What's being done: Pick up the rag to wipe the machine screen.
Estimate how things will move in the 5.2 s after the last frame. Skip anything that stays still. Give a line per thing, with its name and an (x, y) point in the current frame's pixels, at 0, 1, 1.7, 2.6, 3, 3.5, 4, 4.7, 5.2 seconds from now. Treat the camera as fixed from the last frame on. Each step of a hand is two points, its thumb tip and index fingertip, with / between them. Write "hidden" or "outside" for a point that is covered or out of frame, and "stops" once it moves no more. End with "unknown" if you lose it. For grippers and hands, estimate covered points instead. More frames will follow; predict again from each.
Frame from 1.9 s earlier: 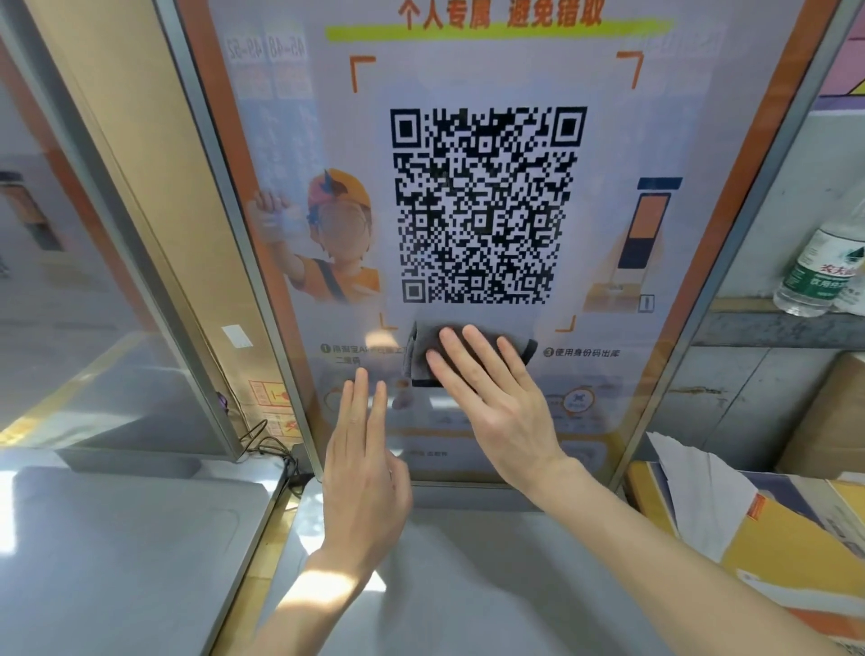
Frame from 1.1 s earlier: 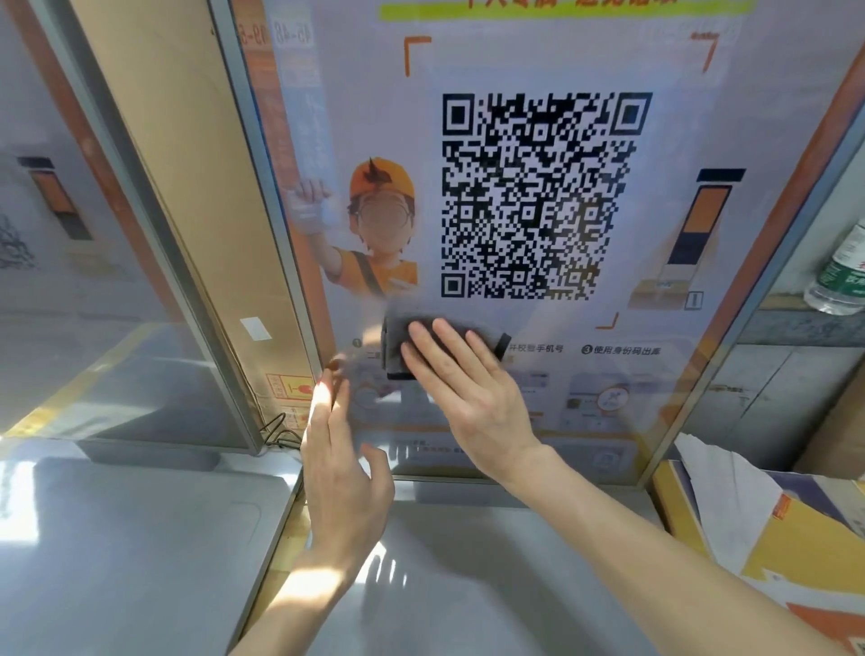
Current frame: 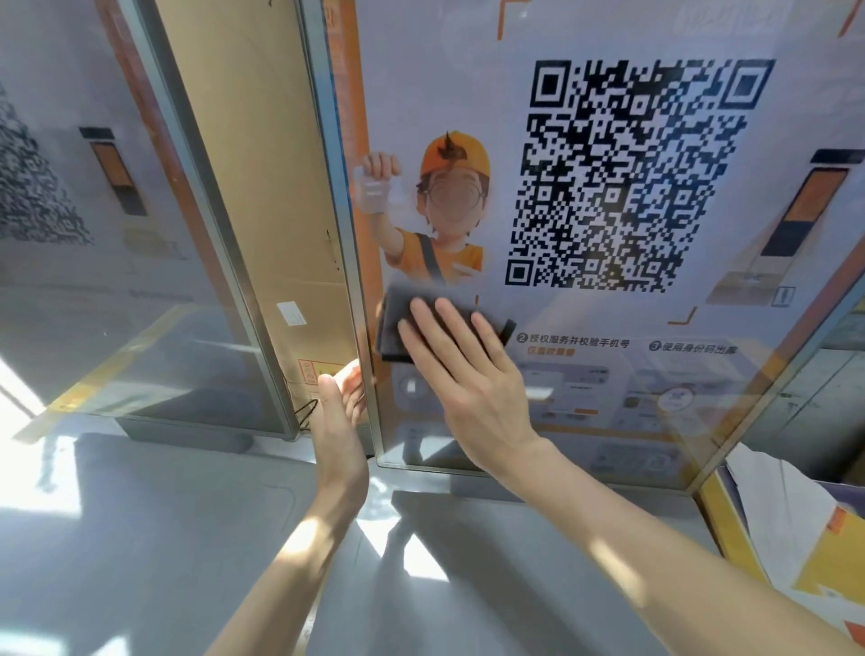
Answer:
dark gray cleaning rag: (439, 329) (413, 418) (423, 447) (513, 398) (516, 449) (555, 426) (580, 420) (636, 429) (660, 421)
left hand: (322, 373)/(363, 359) (315, 372)/(362, 360) (325, 377)/(365, 357) (449, 477)/(446, 468) (437, 479)/(447, 475) (489, 486)/(503, 484) (505, 491)/(523, 487) (549, 496)/(570, 492) (577, 501)/(599, 493)
right hand: (453, 345)/(419, 309) (426, 436)/(390, 411) (445, 469)/(406, 441) (536, 409)/(496, 379) (540, 458)/(500, 439) (577, 436)/(539, 413) (604, 435)/(562, 403) (658, 443)/(618, 413) (687, 439)/(648, 405)

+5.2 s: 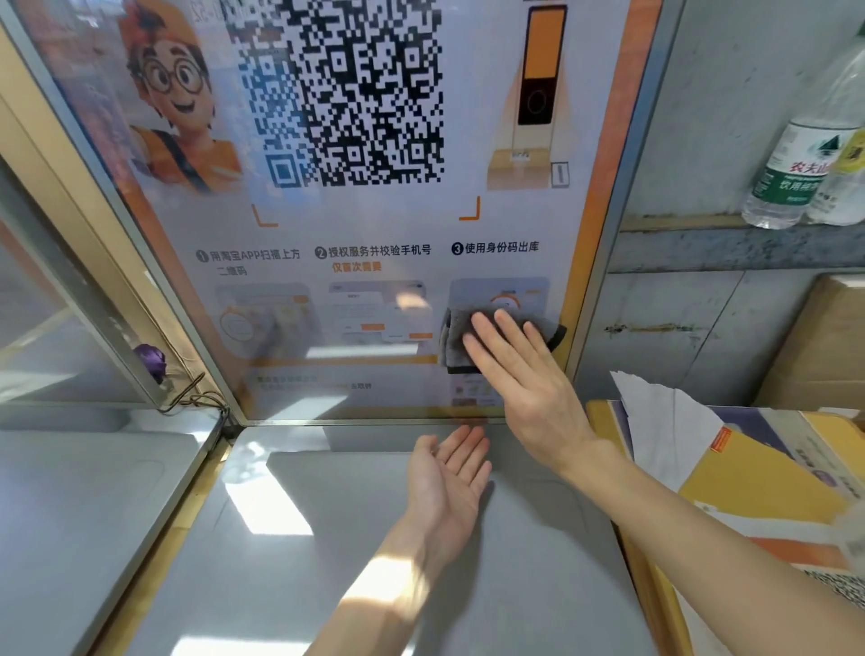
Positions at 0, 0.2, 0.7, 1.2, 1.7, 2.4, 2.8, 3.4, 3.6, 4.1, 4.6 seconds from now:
dark gray cleaning rag: (499, 341) (500, 399) (555, 357) (563, 347) (544, 427) (498, 420) (483, 387) (454, 403) (436, 358) (444, 413) (445, 432)
left hand: (442, 438)/(473, 431) (452, 437)/(481, 431) (468, 438)/(499, 430) (468, 441)/(500, 431) (448, 449)/(476, 437) (406, 451)/(429, 436) (400, 452)/(422, 436) (381, 452)/(401, 435) (372, 454)/(390, 434) (358, 453)/(380, 434) (328, 452)/(350, 432)
right hand: (527, 356)/(484, 324) (523, 413)/(486, 392) (578, 370)/(540, 345) (579, 366)/(547, 339) (570, 444)/(533, 420) (525, 429)/(485, 414) (502, 399)/(465, 377) (474, 413)/(434, 391) (456, 368)/(418, 340) (461, 422)/(424, 400) (461, 442)/(428, 425)

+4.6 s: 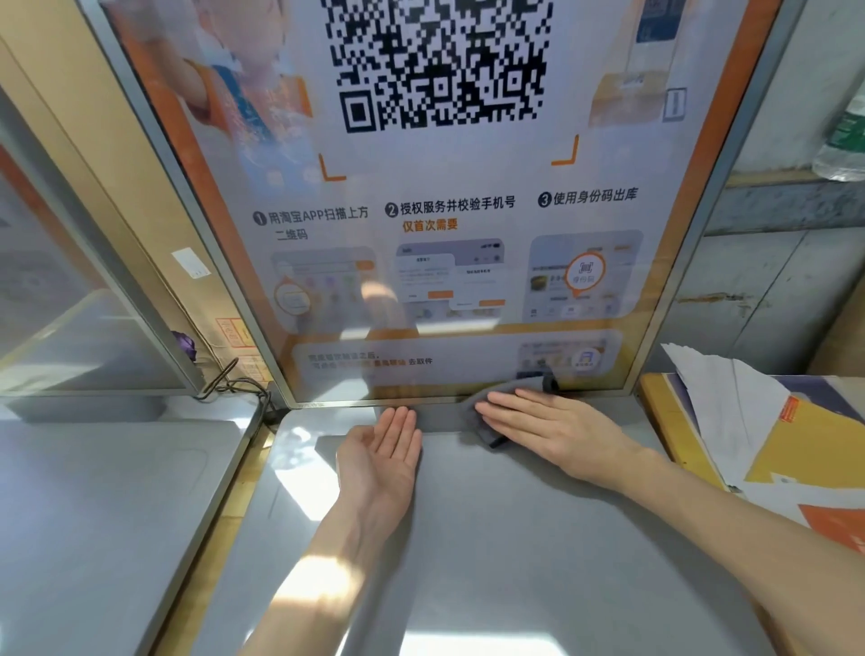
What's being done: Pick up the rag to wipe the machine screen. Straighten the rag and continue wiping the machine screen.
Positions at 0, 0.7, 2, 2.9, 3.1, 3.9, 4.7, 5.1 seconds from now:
dark gray cleaning rag: (507, 408) (422, 337) (401, 409) (339, 407) (387, 418) (309, 69) hidden hidden
left hand: (383, 433)/(403, 412) (339, 430)/(363, 412) (297, 434)/(317, 412) (311, 451)/(323, 426) (356, 447)/(364, 434) (169, 52)/outside unknown
right hand: (525, 418)/(489, 402) (441, 343)/(403, 320) (420, 415)/(383, 399) (365, 433)/(323, 417) (401, 450)/(376, 439) (324, 20)/(300, 103) unknown

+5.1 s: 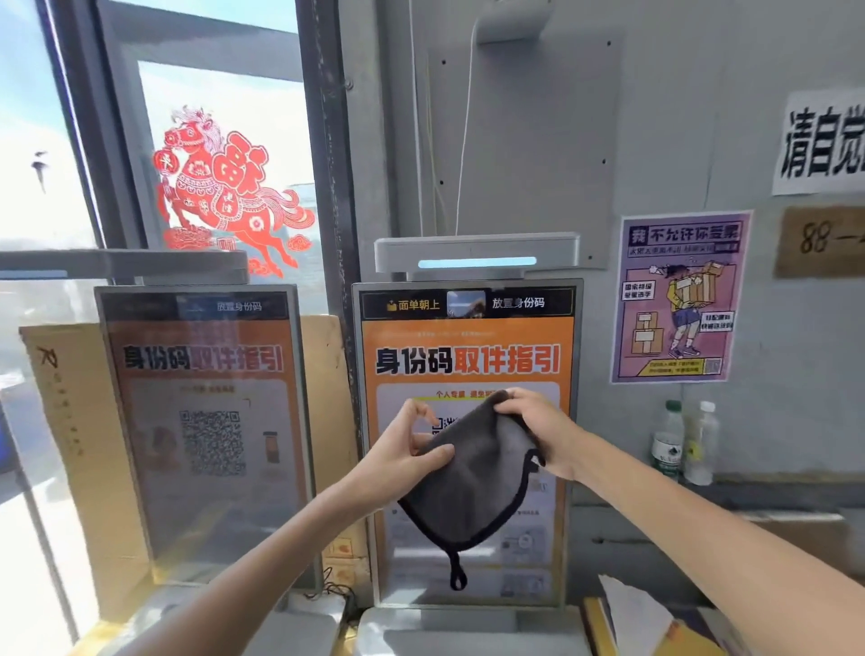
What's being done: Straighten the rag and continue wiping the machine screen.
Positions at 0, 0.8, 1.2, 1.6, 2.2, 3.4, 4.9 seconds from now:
dark gray cleaning rag: (473, 476) (470, 446) (462, 446) (491, 432) (462, 312) (383, 314) (443, 318)
left hand: (453, 443)/(443, 431) (441, 393)/(450, 410) (449, 403)/(434, 414) (467, 385)/(474, 403) (412, 380)/(408, 354) (417, 397)/(382, 357) (451, 407)/(422, 361)
right hand: (496, 408)/(482, 407) (465, 403)/(469, 402) (471, 418)/(469, 404) (478, 400)/(469, 404) (463, 320)/(463, 293) (397, 319)/(372, 304) (456, 331)/(429, 311)

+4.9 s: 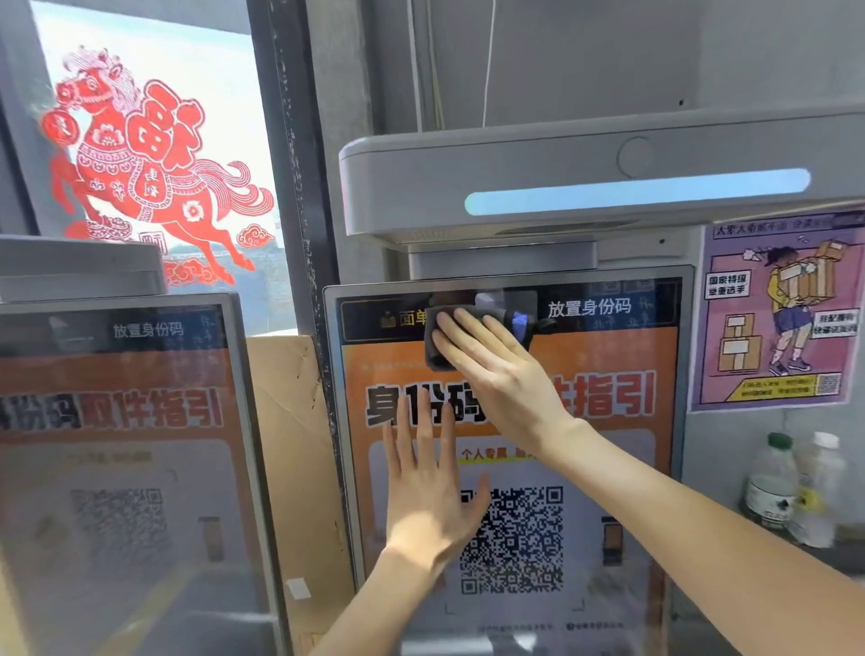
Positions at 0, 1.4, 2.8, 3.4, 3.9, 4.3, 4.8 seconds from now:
dark gray cleaning rag: (470, 337) (607, 302) (660, 313) (663, 347) (654, 339) (620, 334) (587, 382)
left hand: (486, 474)/(437, 404) (541, 438)/(448, 391) (542, 435)/(451, 391) (540, 434)/(450, 393) (540, 435)/(450, 393) (523, 441)/(451, 396) (488, 448)/(452, 399)
right hand: (491, 357)/(447, 326) (601, 331)/(581, 284) (648, 343)/(643, 299) (650, 376)/(643, 332) (645, 368)/(632, 325) (619, 359)/(596, 320) (591, 400)/(558, 371)

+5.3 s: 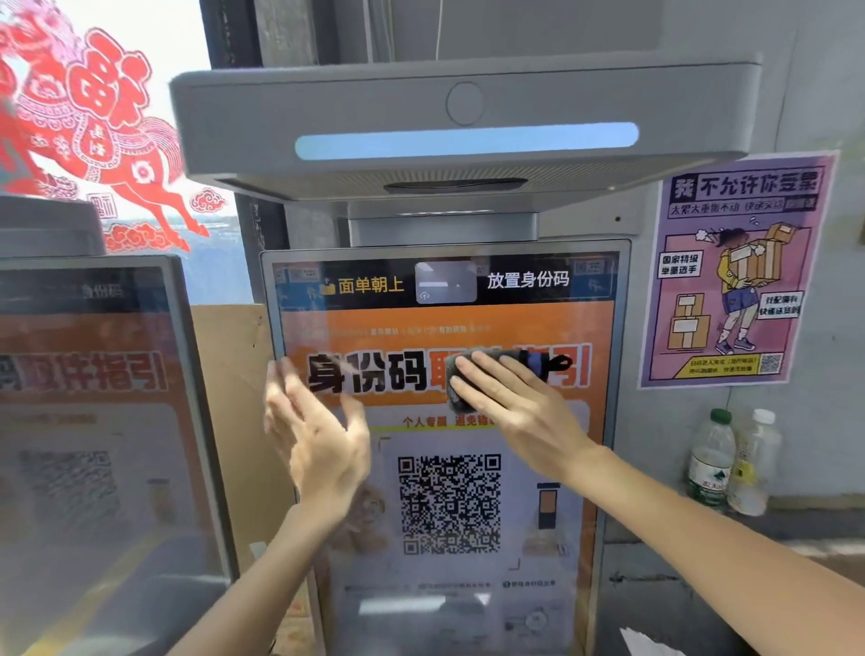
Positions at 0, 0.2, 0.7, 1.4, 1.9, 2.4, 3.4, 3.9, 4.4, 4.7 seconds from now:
dark gray cleaning rag: (495, 379) (467, 329) (430, 353) (398, 320) (362, 381) (346, 396) (320, 404) (353, 446) (363, 444) (365, 397)
left hand: (346, 391)/(288, 363) (308, 381)/(260, 367) (269, 380)/(273, 357) (260, 382)/(273, 359) (254, 381)/(274, 356) (251, 379)/(279, 356) (225, 394)/(283, 392) (234, 402)/(283, 395) (270, 434)/(284, 409) (283, 441)/(280, 408)
right hand: (508, 390)/(463, 369) (483, 344)/(443, 312) (449, 366)/(403, 336) (415, 341)/(376, 305) (375, 391)/(336, 370) (357, 410)/(318, 386) (327, 412)/(293, 388) (361, 455)/(327, 433) (380, 462)/(335, 435) (378, 407)/(347, 380)

